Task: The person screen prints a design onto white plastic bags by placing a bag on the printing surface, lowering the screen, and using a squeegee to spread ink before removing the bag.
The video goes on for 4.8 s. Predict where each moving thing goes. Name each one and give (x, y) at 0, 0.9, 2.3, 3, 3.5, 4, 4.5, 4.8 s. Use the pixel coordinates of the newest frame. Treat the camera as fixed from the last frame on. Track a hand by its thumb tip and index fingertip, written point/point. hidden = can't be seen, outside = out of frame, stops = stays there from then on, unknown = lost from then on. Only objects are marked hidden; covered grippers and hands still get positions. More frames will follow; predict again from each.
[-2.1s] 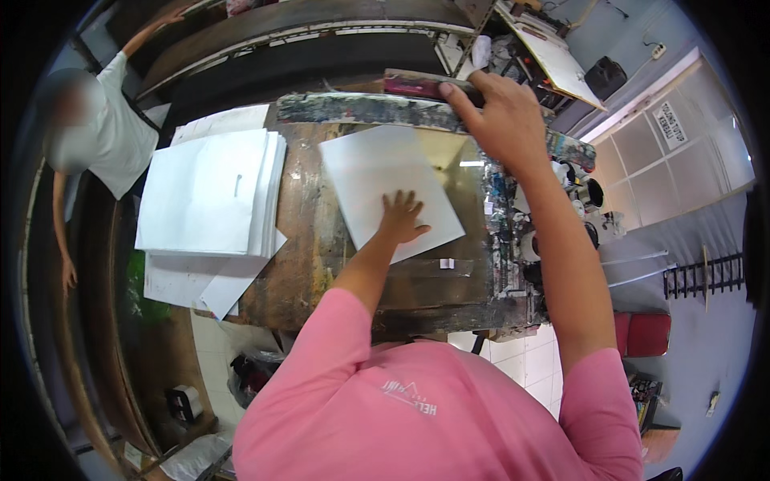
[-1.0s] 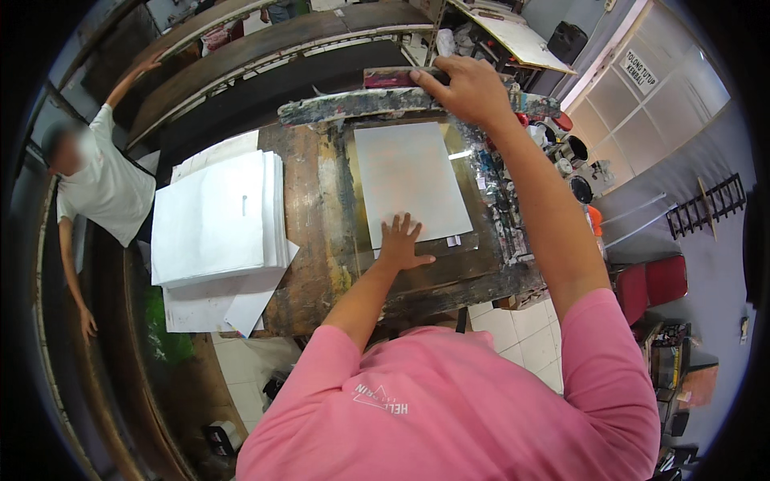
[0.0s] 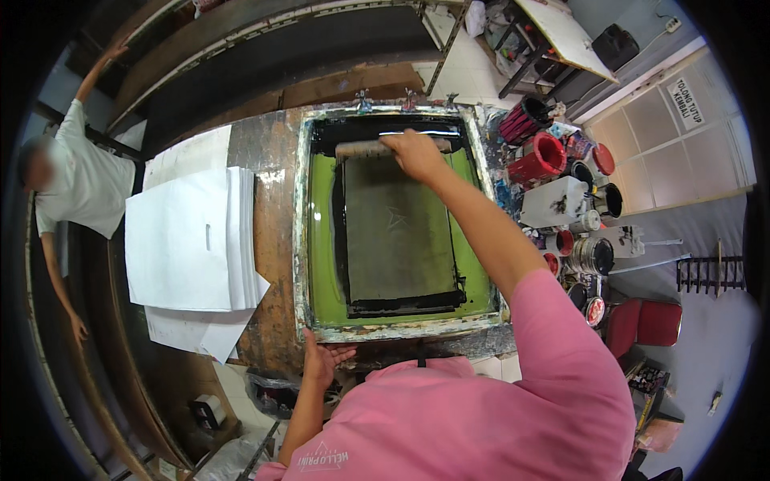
screen printing frame: (397, 220) (401, 223) (399, 221) (408, 237) (394, 217) (359, 179) (359, 129) (360, 131)
wooden squeegee: (392, 148) (404, 302) (387, 178) (414, 239) (406, 175) (359, 132) (413, 90) (392, 78)
white paper sheet: hidden hidden hidden (409, 319) (405, 221) (387, 216) (247, 424) (270, 476)
left hand: (302, 328)/(338, 327) (302, 323)/(338, 311) (301, 328)/(338, 325) (308, 313)/(324, 270) (366, 267)/(335, 251) (335, 237)/(331, 236) (237, 470)/(241, 467) outside
right hand: (397, 151)/(385, 142) (392, 314)/(400, 296) (374, 185)/(387, 176) (399, 243)/(433, 224) (373, 194)/(433, 157) (350, 159)/(414, 108) (440, 102)/(406, 75) (425, 96)/(406, 59)

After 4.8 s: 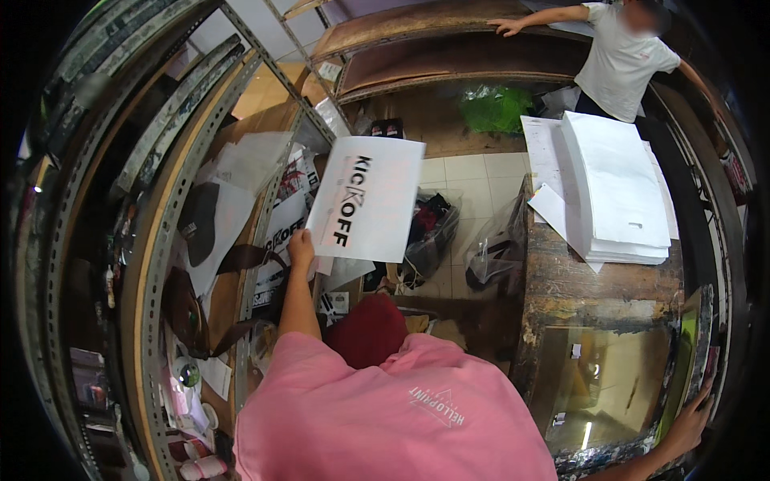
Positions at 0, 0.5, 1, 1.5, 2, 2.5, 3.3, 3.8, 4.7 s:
screen printing frame: (688, 361) (686, 373) (684, 380) (693, 380) (694, 377) (693, 391) (701, 379) (698, 381) (700, 387)
wooden squeegee: (709, 379) (706, 390) (700, 393) (701, 393) (701, 395) (704, 398) (710, 393) stops
white paper sheet: (366, 200) (294, 244) (286, 238) hidden hidden hidden hidden hidden hidden
left hand: (306, 229)/(306, 231) (282, 264)/(279, 268) (305, 229)/(297, 228) (621, 244)/(620, 238) (623, 244)/(626, 231) (623, 237)/(622, 226) (624, 243)/(628, 229) (626, 237)/(628, 229) (636, 223)/(635, 214)
right hand: (699, 398)/(714, 385) (700, 401)/(711, 400) (699, 394)/(699, 409) (702, 387)/(699, 408) (704, 387)/(697, 412) (710, 379)/(700, 408) (713, 384)/(704, 410) (712, 386)/(704, 410) (715, 380)/(706, 407)

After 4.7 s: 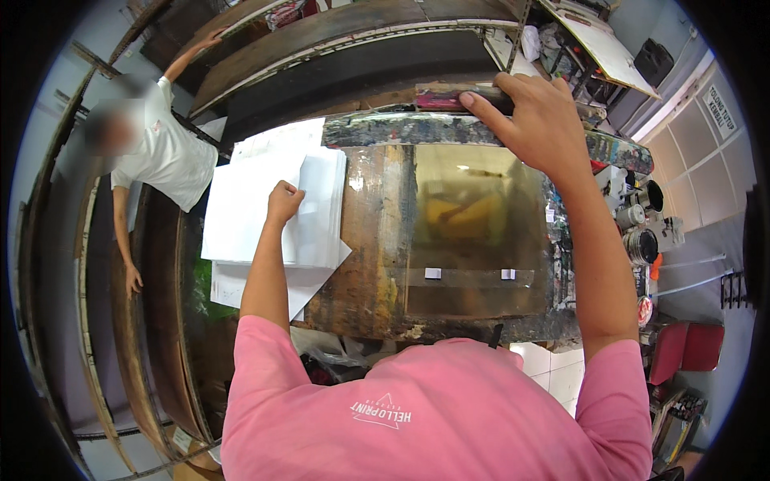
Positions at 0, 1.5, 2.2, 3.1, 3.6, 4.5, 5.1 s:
screen printing frame: (475, 127) (480, 131) (483, 130) (481, 133) (480, 133) (481, 135) (455, 136)
wooden squeegee: (487, 97) (489, 100) (487, 98) (480, 99) (457, 100) (483, 106) (483, 101)
white plastic bag: (253, 204) (426, 210) (464, 213) (476, 210) (475, 211) (471, 214) (471, 221)
left hand: (301, 193)/(292, 193) (475, 199)/(474, 189) (533, 211)/(533, 203) (474, 147)/(472, 132) (468, 157)/(467, 139) (400, 201)/(380, 195) (392, 191)/(380, 193)
right hand: (468, 101)/(507, 96) (468, 108)/(506, 103) (473, 94)/(510, 101) (475, 93)/(518, 103) (467, 94)/(516, 118) (475, 100)/(511, 108) (467, 109)/(496, 105)

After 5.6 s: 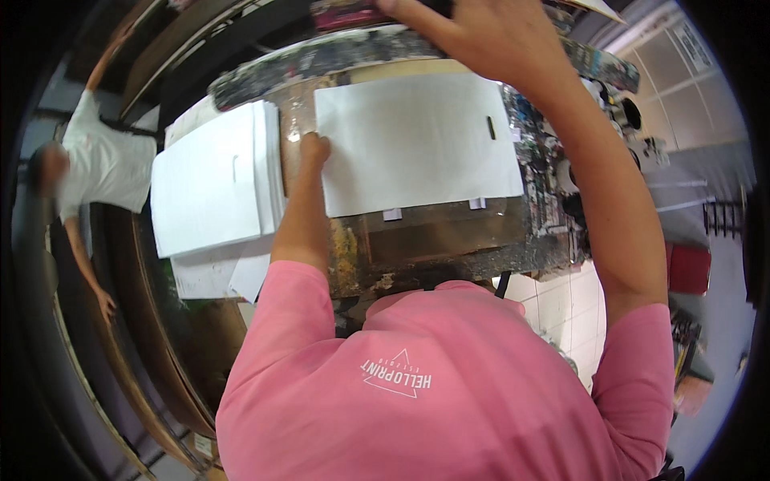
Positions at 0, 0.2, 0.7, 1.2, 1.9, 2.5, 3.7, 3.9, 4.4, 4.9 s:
screen printing frame: (403, 46) (396, 44) (409, 50) (405, 42) (417, 106) (418, 137) (420, 131) (417, 130) (415, 143) (417, 138)
wooden squeegee: (379, 10) (374, 9) (414, 6) (409, 12) (429, 155) (399, 65) (436, 219) (435, 218) (404, 90) (397, 63)
left hand: (322, 139)/(318, 140) (321, 149)/(318, 146) (421, 142)/(422, 121) (430, 83)/(420, 66) (271, 237)/(325, 209) (329, 253)/(361, 256) (341, 235)/(383, 233) (340, 236)/(381, 236) (341, 250)/(379, 253) (337, 254)/(373, 248)
right hand: outside/(444, 21) outside/(445, 13) outside/(446, 10) (380, 19)/(428, 2) (431, 168)/(429, 128) (391, 72)/(386, 61) (425, 232)/(428, 214) (427, 231)/(424, 209) (394, 102)/(395, 87) (380, 70)/(391, 62)

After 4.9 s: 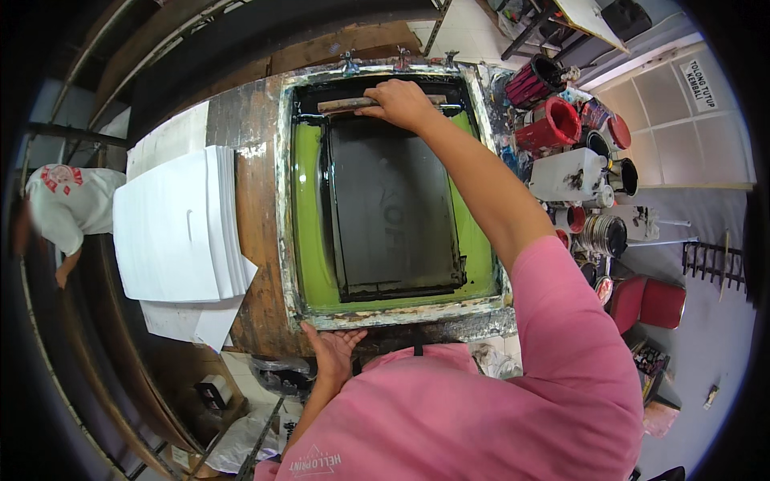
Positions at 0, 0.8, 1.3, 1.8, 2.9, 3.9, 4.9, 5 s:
screen printing frame: (392, 196) (404, 220) (346, 232) (338, 162) (351, 155) (359, 119) (371, 107) (357, 123)
wooden squeegee: (380, 105) (414, 297) (379, 212) (423, 141) (438, 117) (455, 93) (497, 92) (480, 102)
white paper strip: (224, 315) (224, 315) (224, 315) (232, 296) (226, 341) (263, 426) hidden hidden
left hand: (299, 324)/(337, 308) (275, 333)/(337, 302) (305, 300)/(289, 275) (224, 317)/(223, 336) (199, 354)/(204, 353) (255, 450)/(258, 449) outside/(309, 480) (278, 465)/(282, 458)
right hand: (358, 114)/(373, 101) (393, 307)/(412, 284) (380, 228)/(442, 198) (432, 148)/(485, 98) (440, 132)/(491, 78) (460, 106)/(483, 68) (493, 103)/(503, 62) (477, 108)/(507, 67)

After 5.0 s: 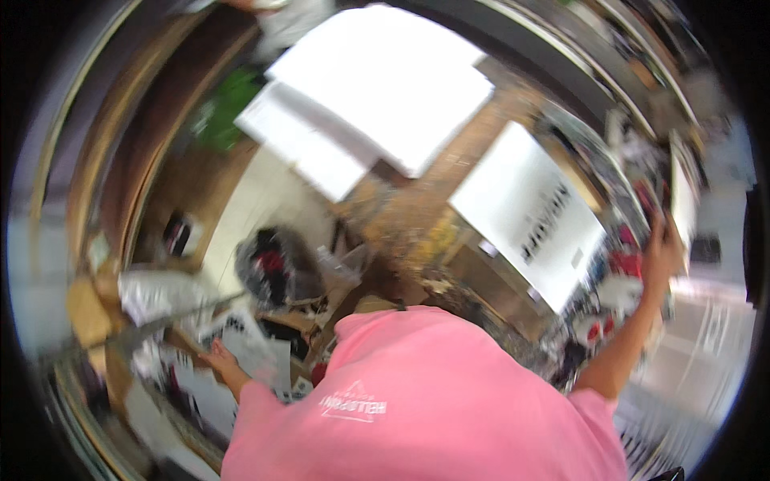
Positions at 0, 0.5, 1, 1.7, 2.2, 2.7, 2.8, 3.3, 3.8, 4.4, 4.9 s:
screen printing frame: (602, 174) (631, 207) (644, 210) (638, 204) (635, 204) (597, 229) (576, 228) (536, 221) (527, 221) (534, 222) (559, 224)
wooden squeegee: (652, 214) (651, 207) (658, 203) (654, 200) (654, 200) (585, 253) (552, 270) (504, 281) (556, 192) (567, 177) (536, 280)
white plastic bag: (529, 216) (529, 216) (540, 226) (512, 192) (376, 103) (191, 53) stops
left hand: (204, 349)/(210, 346) (482, 248)/(481, 212) (484, 250)/(472, 211) (416, 161)/(413, 137) (287, 121)/(273, 103) (495, 175)/(502, 212) (479, 206)/(474, 231) (442, 217)/(443, 247) (439, 227)/(432, 254) (435, 227)/(442, 248) (448, 219)/(461, 242)
right hand: (656, 214)/(665, 211) (651, 204)/(657, 219) (657, 197)/(662, 213) (656, 197)/(660, 209) (655, 196)/(661, 207) (575, 252)/(599, 235) (542, 270)/(555, 258) (488, 282)/(504, 265) (542, 190)/(552, 183) (555, 169)/(562, 169) (522, 273)/(536, 269)

